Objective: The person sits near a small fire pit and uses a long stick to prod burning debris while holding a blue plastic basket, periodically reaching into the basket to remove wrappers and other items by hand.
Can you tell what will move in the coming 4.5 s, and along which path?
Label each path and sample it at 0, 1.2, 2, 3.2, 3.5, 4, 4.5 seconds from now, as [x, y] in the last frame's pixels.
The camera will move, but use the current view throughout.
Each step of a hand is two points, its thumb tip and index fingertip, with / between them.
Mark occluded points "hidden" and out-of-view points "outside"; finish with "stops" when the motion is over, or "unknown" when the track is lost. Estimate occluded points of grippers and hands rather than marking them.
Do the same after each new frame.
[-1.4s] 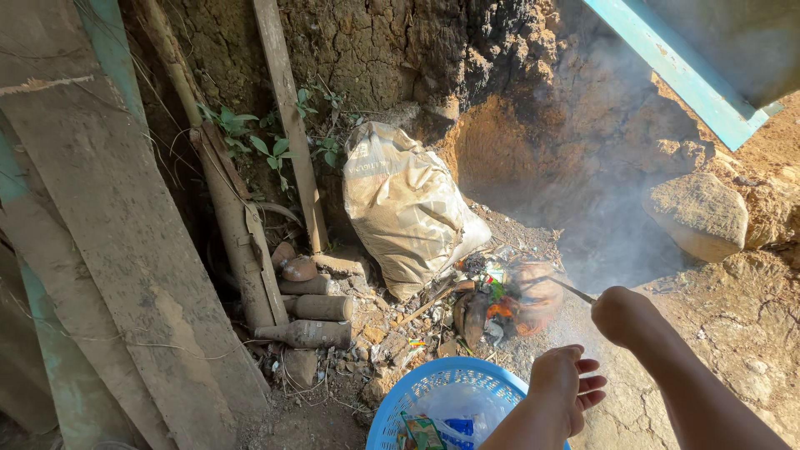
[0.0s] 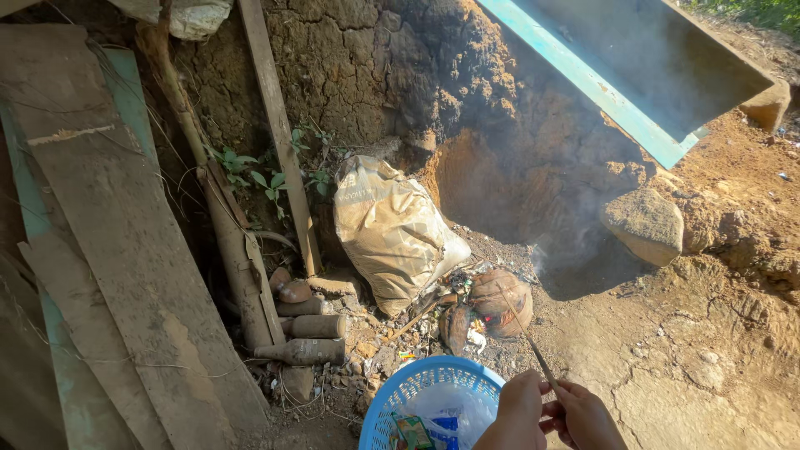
long thin wooden stick: [530, 341] [636, 342] [569, 379] [499, 416] [485, 399] [468, 386] [501, 409]
left hand: [537, 376]/[543, 379] [661, 435]/[666, 422] outside/[568, 440] outside [509, 402]/[528, 436] [504, 418]/[515, 430] outside/[509, 448]
right hand: [557, 386]/[544, 387] [622, 431]/[599, 407] outside/[548, 436] outside [499, 418]/[500, 447] outside/[487, 434] outside

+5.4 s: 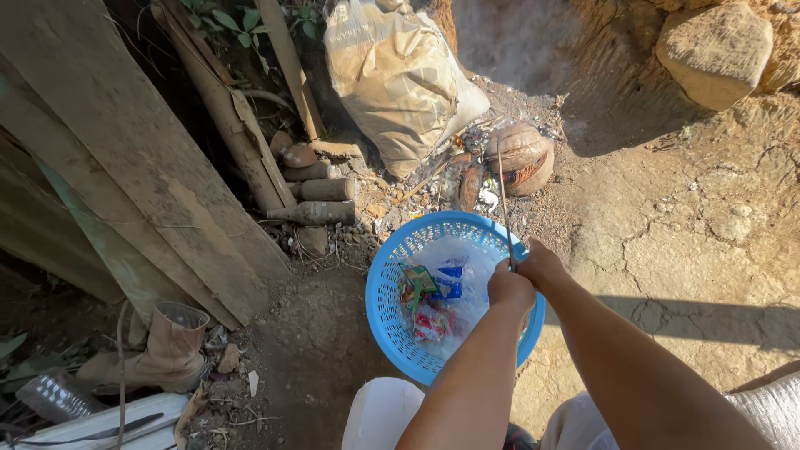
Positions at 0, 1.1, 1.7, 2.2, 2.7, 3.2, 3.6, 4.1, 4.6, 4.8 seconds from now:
long thin wooden stick: [505, 210] [526, 210] [546, 214] [562, 226] [567, 203] [602, 183] [648, 198] [642, 191] [601, 200] [611, 212]
blue plastic basket: [452, 297] [529, 290] [561, 289] [551, 279] [558, 279] stops
left hand: [517, 276]/[512, 260] [524, 286]/[525, 263] [532, 292]/[536, 272] [547, 300]/[552, 279] [571, 295]/[569, 275] [589, 276]/[591, 263] [616, 245]/[656, 275] [670, 279]/[637, 249] [681, 362]/[590, 291] [689, 369]/[597, 289]
right hand: [509, 263]/[530, 242] [608, 293]/[614, 287] [643, 304]/[644, 312] [631, 294]/[649, 304] [570, 277]/[560, 282] [620, 257]/[602, 251] [633, 270]/[646, 225] [621, 278]/[628, 226] [607, 325]/[600, 283] [611, 301]/[591, 276]

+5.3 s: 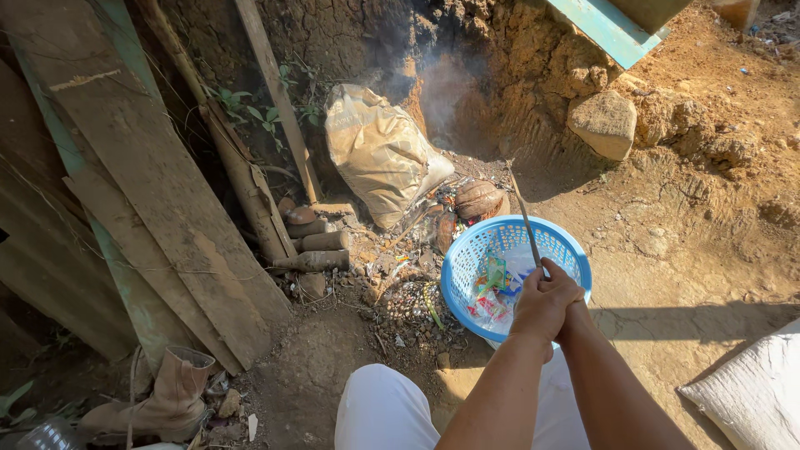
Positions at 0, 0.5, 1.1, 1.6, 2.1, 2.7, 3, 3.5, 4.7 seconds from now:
long thin wooden stick: [528, 225] [527, 225] [520, 205] [499, 205] [498, 207] [539, 260] [534, 287] [513, 229] [489, 209]
left hand: [582, 291]/[543, 267] [532, 259]/[519, 258] [525, 252]/[538, 258] [501, 245]/[527, 242] [502, 242]/[529, 243] [503, 245]/[508, 251] [499, 270]/[505, 274] [508, 261]/[514, 264] [489, 265]/[492, 252]
right hand: [547, 274]/[541, 261] [543, 260]/[543, 240] [551, 243]/[543, 229] [534, 258]/[531, 241] [528, 255]/[526, 238] [590, 263]/[581, 261] [577, 285]/[579, 289] [554, 266]/[551, 247] [525, 259]/[517, 253]

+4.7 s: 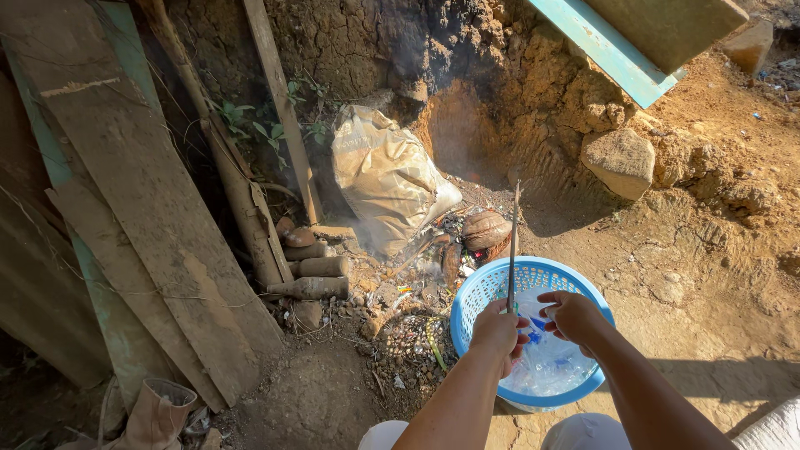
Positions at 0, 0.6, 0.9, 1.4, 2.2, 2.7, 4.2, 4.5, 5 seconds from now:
long thin wooden stick: [512, 254] [517, 254] [515, 258] [502, 267] [495, 270] [476, 244] [470, 226] [440, 254] [422, 288]
green and yellow wrapper: [501, 310] [501, 310] [501, 310] [501, 310] [497, 312] [499, 250] [394, 261] stops
left hand: [512, 319]/[514, 302] [518, 317]/[521, 297] [518, 322]/[520, 304] [506, 329]/[504, 310] [504, 335]/[496, 317] [491, 301]/[484, 284] [478, 271]/[474, 251] [454, 276]/[452, 267] [423, 289]/[435, 290]
right hand: [548, 310]/[539, 301] [545, 305]/[535, 294] [537, 298]/[531, 289] [509, 325]/[508, 315] [503, 322]/[500, 319] [510, 250]/[516, 237] [477, 233]/[474, 238] [453, 269]/[451, 274] [438, 299]/[440, 300]

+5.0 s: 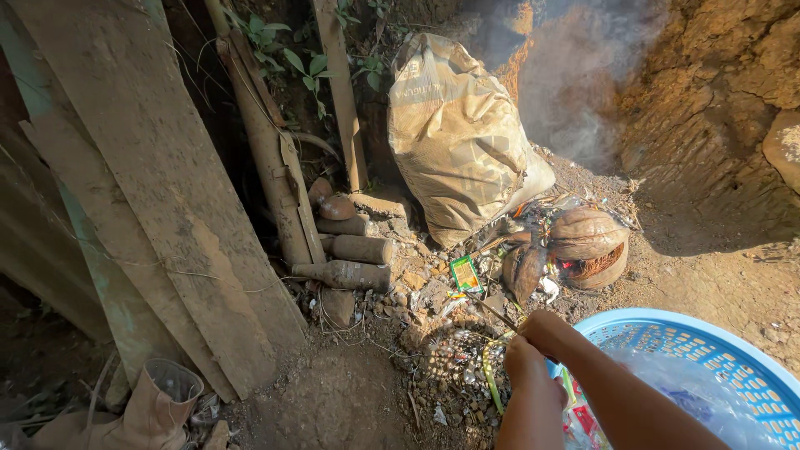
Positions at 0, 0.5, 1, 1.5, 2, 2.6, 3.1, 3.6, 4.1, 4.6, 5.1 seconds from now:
long thin wooden stick: [502, 318] [521, 274] [483, 296] [527, 259] [519, 282] [557, 272] [507, 293] [489, 351] [507, 279] [522, 277] [488, 271]
green and yellow wrapper: [465, 275] [468, 256] [475, 256] [507, 231] [478, 237] stops
long green leaf strip: [491, 375] [491, 375] [491, 375] [491, 375] [491, 375] [491, 375] [487, 303] [495, 259] stops
left hand: [518, 341]/[533, 342] [537, 312]/[546, 306] [520, 318]/[514, 307] [570, 312]/[565, 290] [561, 310]/[565, 292] [608, 336]/[597, 324] [585, 311]/[570, 293] [527, 317]/[528, 317] [547, 296]/[559, 280] [548, 296]/[559, 280] [531, 294]/[530, 278]
right hand: [524, 339]/[527, 339] [543, 313]/[548, 313] [511, 320]/[509, 316] [560, 284]/[559, 282] [554, 293]/[556, 292] [609, 274]/[600, 273] [574, 283]/[576, 285] [534, 320]/[538, 317] [553, 289]/[554, 282] [555, 287]/[557, 284] [529, 285]/[520, 276]

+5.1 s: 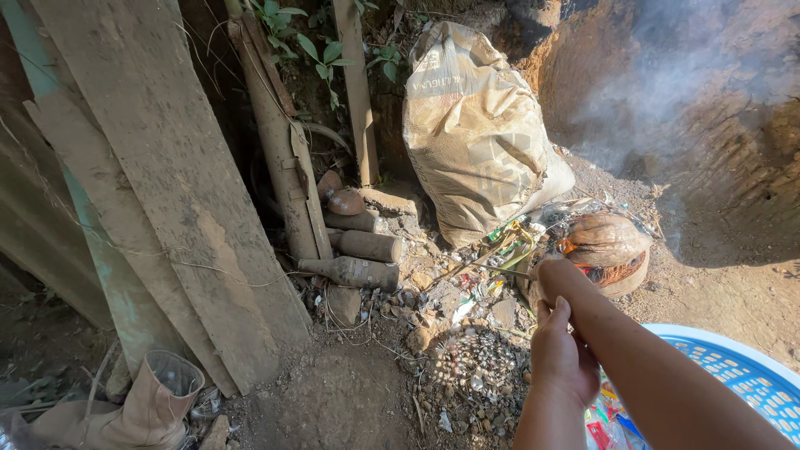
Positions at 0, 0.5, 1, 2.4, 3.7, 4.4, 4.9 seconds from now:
long thin wooden stick: [506, 270] [569, 255] [558, 257] [548, 251] [588, 259] [567, 255] [625, 255]
left hand: [559, 299]/[558, 281] [587, 298]/[591, 287] [581, 295]/[593, 278] [584, 293]/[573, 281] [626, 314]/[619, 296] [609, 313]/[605, 298] [670, 324]/[662, 313]
right hand: [550, 287]/[541, 277] [611, 280]/[612, 280] [592, 294]/[596, 290] [576, 293]/[575, 286] [620, 308]/[610, 279] [603, 308]/[598, 279] [661, 324]/[669, 293]

